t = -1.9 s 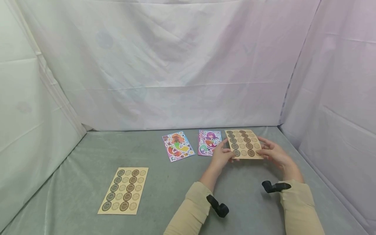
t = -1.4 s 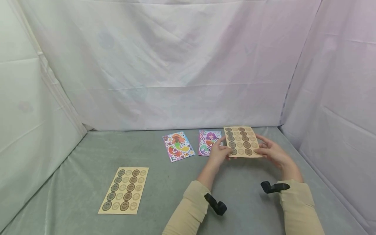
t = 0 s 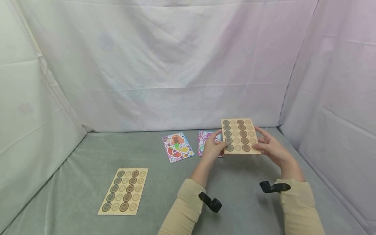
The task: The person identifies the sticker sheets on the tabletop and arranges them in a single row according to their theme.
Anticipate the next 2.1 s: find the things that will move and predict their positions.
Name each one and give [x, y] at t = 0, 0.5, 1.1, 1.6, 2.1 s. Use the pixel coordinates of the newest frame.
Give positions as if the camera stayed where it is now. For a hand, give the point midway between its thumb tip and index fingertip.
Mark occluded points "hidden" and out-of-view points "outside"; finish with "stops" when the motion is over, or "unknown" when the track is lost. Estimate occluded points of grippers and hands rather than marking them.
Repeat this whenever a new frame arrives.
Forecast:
tan sheet of round stickers: [239, 136] [238, 133] [233, 132] [228, 133] [221, 136]
left hand: [226, 137] [224, 134] [220, 134] [214, 134] [207, 136]
right hand: [255, 136] [253, 133] [249, 133] [244, 133] [238, 135]

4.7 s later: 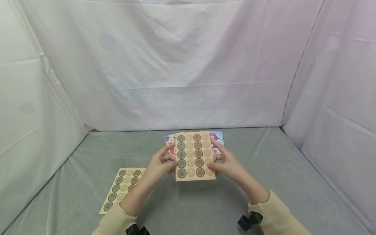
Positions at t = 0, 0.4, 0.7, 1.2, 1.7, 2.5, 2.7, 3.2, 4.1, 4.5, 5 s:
tan sheet of round stickers: [194, 155] [191, 158] [187, 161] [183, 165] [179, 171] [173, 177] [171, 178] [168, 182] [166, 186] stops
left hand: [176, 154] [173, 156] [170, 159] [165, 164] [161, 169] [156, 174] [155, 174] [153, 178] [152, 183] stops
right hand: [209, 153] [206, 156] [204, 159] [200, 164] [196, 169] [189, 174] [188, 176] [185, 179] [182, 184] [181, 185] [181, 187]

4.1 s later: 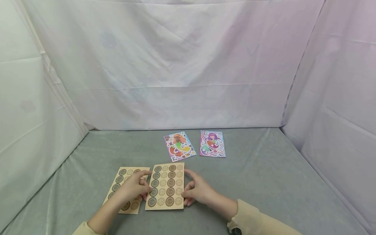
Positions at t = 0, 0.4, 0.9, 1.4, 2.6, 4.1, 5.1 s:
left hand: [152, 182] [152, 183] [152, 184] [152, 185] [153, 184] [154, 172] [162, 162]
right hand: [182, 183] [181, 184] [181, 187] [182, 187] [180, 187] [184, 177] [191, 164]

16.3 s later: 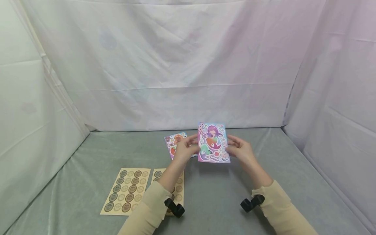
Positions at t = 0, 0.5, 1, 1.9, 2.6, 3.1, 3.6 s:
purple-haired mermaid sticker sheet: [213, 142] [213, 145] [212, 150] [210, 159] [209, 165] [208, 169] [207, 173]
left hand: [199, 143] [199, 146] [197, 150] [194, 158] [193, 162] [192, 165] [191, 169]
right hand: [228, 143] [228, 146] [227, 149] [226, 158] [225, 163] [224, 167] [223, 170]

